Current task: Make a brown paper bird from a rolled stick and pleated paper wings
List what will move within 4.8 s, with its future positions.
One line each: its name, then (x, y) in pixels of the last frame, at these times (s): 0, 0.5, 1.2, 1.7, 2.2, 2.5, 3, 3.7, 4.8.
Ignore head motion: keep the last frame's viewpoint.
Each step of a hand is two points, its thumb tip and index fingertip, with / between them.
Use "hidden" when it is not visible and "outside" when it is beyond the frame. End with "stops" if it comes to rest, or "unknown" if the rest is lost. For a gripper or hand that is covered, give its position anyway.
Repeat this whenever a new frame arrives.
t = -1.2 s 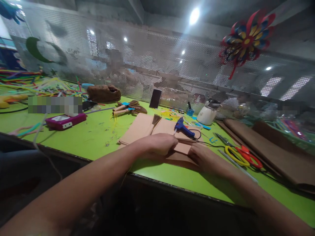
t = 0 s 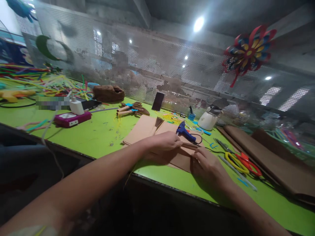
brown paper sheet being pleated: (183, 156) (184, 152) (185, 156) (186, 155) (185, 152) (186, 151) (186, 150) (192, 145) (181, 159)
left hand: (181, 144)/(178, 151) (183, 151)/(177, 154) (180, 150)/(179, 153) (186, 148)/(182, 152) (180, 145)/(179, 148) (181, 145)/(179, 148) (180, 145)/(177, 146) (181, 141)/(181, 144) (179, 153)/(176, 156)
right hand: (194, 158)/(193, 164) (191, 150)/(187, 146) (191, 150)/(194, 152) (189, 150)/(190, 150) (192, 148)/(192, 148) (193, 145)/(193, 147) (195, 143)/(193, 144) (204, 137)/(198, 134) (183, 155)/(183, 158)

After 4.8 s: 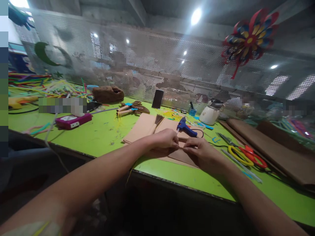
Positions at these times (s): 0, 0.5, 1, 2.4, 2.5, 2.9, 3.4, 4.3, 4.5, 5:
brown paper sheet being pleated: (182, 154) (182, 154) (182, 151) (185, 151) (183, 150) (182, 150) (186, 150) (189, 148) stops
right hand: (184, 150)/(184, 153) (185, 150)/(184, 153) (190, 150)/(190, 155) (191, 152)/(191, 157) (191, 152)/(191, 157) (191, 151)/(191, 156) (194, 139)/(190, 149) (191, 140)/(194, 143) (194, 140)/(197, 144) (198, 140)/(200, 143)

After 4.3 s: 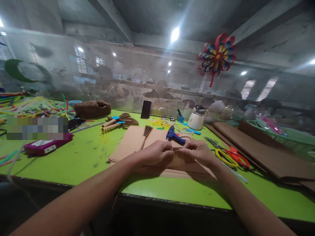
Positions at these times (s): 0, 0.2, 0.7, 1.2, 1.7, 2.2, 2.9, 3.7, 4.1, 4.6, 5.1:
brown paper sheet being pleated: (179, 159) (179, 160) (180, 159) (179, 157) (178, 158) (181, 154) (180, 170) (173, 167) (172, 164) (175, 163) (175, 162)
left hand: (172, 153)/(170, 158) (172, 154)/(168, 158) (173, 156)/(171, 159) (169, 153)/(167, 157) (172, 155)/(170, 160) (176, 152)/(178, 157) (174, 148)/(173, 155) (169, 160)/(170, 163) (165, 160)/(167, 164) (162, 160)/(166, 163) (163, 162)/(164, 162)
right hand: (180, 150)/(184, 154) (182, 151)/(186, 154) (186, 150)/(189, 153) (186, 150)/(188, 153) (184, 150)/(188, 155) (188, 152)/(180, 145) (179, 162)/(178, 165) (174, 161)/(175, 165) (177, 161)/(178, 166) (183, 162)/(185, 168) (186, 165)/(187, 169)

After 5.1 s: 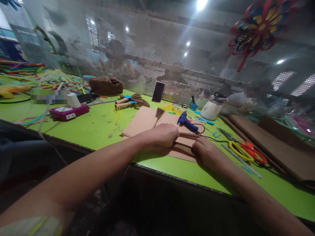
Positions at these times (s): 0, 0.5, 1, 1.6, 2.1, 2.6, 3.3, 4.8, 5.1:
brown paper sheet being pleated: (184, 145) (183, 145) (184, 144) (186, 147) (184, 147) (185, 147) (201, 151) (186, 143) (187, 142)
small folded brown paper strip: (188, 136) (188, 136) (188, 136) (188, 136) (188, 136) (188, 136) hidden (200, 131) (246, 176)
left hand: (172, 143)/(172, 143) (172, 144)/(173, 143) (183, 134)/(178, 141) (185, 143)/(180, 147) (183, 144)/(178, 147) (178, 142)/(175, 144) (185, 143)/(183, 145) (182, 138)/(180, 141) (179, 137)/(178, 140)
right hand: (194, 149)/(195, 153) (195, 151)/(195, 155) (194, 148)/(192, 152) (192, 144)/(187, 140) (191, 144)/(190, 147) (192, 145)/(193, 149) (204, 143)/(196, 136) (203, 126)/(200, 132) (260, 144)/(248, 142)

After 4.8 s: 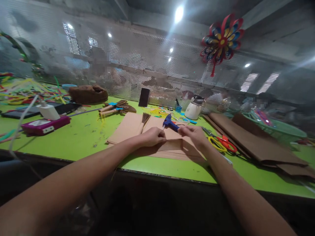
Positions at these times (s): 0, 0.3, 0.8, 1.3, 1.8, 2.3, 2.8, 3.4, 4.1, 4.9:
brown paper sheet being pleated: (171, 144) (171, 143) (169, 145) (165, 148) (166, 141) (166, 148) (166, 145) (168, 143) (169, 144) (166, 147)
small folded brown paper strip: (181, 132) (219, 166) (201, 144) (163, 131) (163, 131) (167, 131) stops
left hand: (166, 140)/(165, 143) (164, 140)/(163, 142) (163, 141)/(162, 144) (163, 145)/(163, 146) (162, 144)/(161, 146) (162, 145)/(162, 147) (159, 145)/(160, 147) (157, 144)/(157, 146) (162, 138)/(162, 144) (167, 143)/(165, 147)
right hand: (183, 128)/(181, 133) (226, 138)/(219, 137) (207, 147)/(202, 150) (167, 132)/(167, 134) (172, 127)/(172, 130) (168, 145)/(168, 148) (170, 145)/(170, 149) (179, 147)/(178, 150) (178, 146)/(177, 150) (170, 144)/(170, 149)

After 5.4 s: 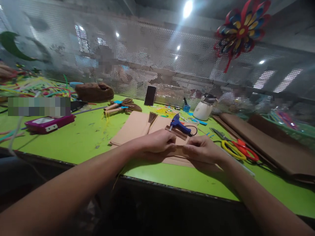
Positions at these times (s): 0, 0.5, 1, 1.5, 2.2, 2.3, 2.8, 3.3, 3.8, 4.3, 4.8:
brown paper sheet being pleated: (178, 149) (181, 145) (183, 144) (199, 141) (177, 153) (176, 153) (176, 150) (177, 148) (177, 148) (178, 146) (177, 152)
left hand: (175, 147)/(170, 150) (176, 144)/(170, 148) (175, 141)/(171, 146) (188, 150)/(185, 157) (177, 148)/(174, 151) (175, 149)/(172, 151) (170, 148)/(170, 150) (169, 147)/(167, 151) (166, 151)/(166, 152) (175, 139)/(173, 148) (179, 148)/(174, 153)
right hand: (185, 148)/(189, 154) (192, 137)/(188, 139) (195, 134)/(195, 139) (196, 147)/(191, 146) (180, 150)/(179, 155) (178, 150)/(178, 153) (179, 150)/(179, 154) (186, 151)/(186, 156) (189, 153)/(188, 157) (188, 149)/(183, 150) (184, 150)/(180, 145)

